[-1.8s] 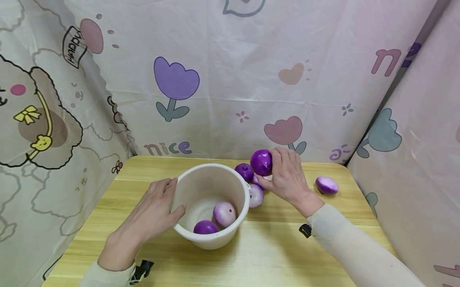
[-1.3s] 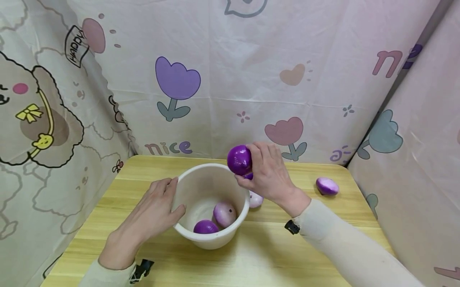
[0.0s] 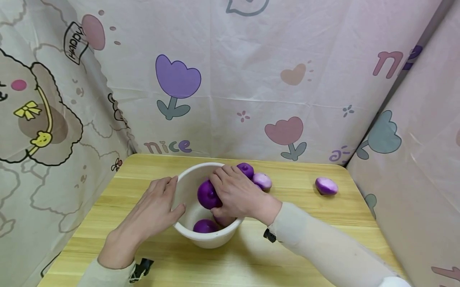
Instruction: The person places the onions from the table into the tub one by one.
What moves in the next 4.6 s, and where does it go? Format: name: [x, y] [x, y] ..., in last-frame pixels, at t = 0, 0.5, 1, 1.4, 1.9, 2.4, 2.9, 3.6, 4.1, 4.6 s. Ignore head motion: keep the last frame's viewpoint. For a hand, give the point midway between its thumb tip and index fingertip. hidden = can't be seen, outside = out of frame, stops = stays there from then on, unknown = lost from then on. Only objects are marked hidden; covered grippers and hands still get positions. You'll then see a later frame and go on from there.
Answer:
purple and white onion: [210, 195] [210, 198] [204, 206] stops
right hand: [206, 196] [206, 198] [208, 198] [209, 191] [217, 177] [248, 164] [280, 163] [315, 167] [331, 174] [325, 179]

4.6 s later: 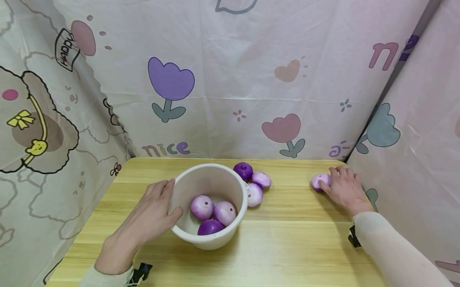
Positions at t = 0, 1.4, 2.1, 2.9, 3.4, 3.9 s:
purple and white onion: [321, 183] [314, 178] [306, 175] [288, 169] [277, 166] [260, 160]
right hand: [324, 176] [313, 180] [306, 176] [286, 171] [274, 168] [257, 163]

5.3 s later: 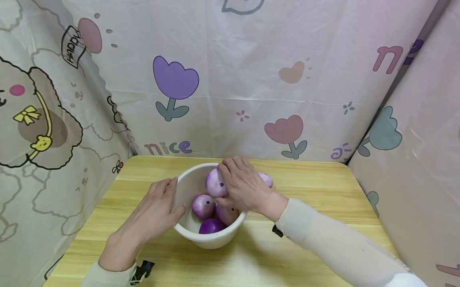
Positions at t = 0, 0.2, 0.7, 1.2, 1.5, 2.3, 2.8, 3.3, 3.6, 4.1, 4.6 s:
purple and white onion: [218, 183] [218, 184] [214, 196] stops
right hand: [213, 185] [214, 187] [216, 185] [217, 183] [218, 180] [254, 159] [262, 175] [249, 194] unknown

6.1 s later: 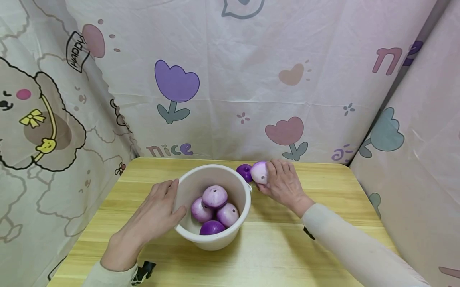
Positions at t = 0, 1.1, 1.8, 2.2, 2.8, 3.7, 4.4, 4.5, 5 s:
purple and white onion: [262, 173] [257, 161] [224, 179] [211, 191] [206, 202] [193, 219] stops
right hand: [259, 175] [257, 164] [222, 182] [207, 191] [202, 202] [202, 203] [222, 178] [231, 169] [259, 155]

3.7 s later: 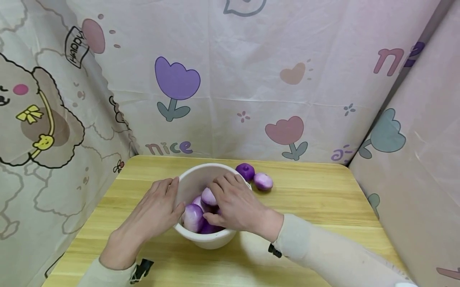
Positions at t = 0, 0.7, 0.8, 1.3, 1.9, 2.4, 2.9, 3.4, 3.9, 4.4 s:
right hand: [202, 202] [222, 177] [231, 168] [260, 155] [263, 167] [260, 172] [258, 185] [259, 188] [260, 183] [267, 179]

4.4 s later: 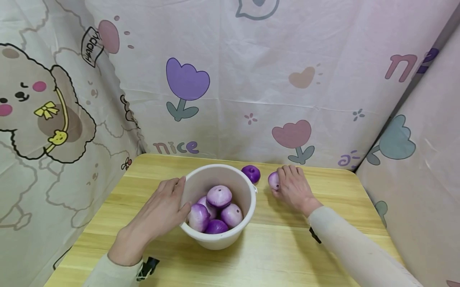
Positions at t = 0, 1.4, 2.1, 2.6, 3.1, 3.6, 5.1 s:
purple and white onion: [277, 181] [278, 168] [270, 159] [248, 162] [229, 180] [227, 190] [229, 220]
right hand: [273, 182] [275, 168] [266, 159] [245, 161] [223, 180] [221, 189] [224, 194]

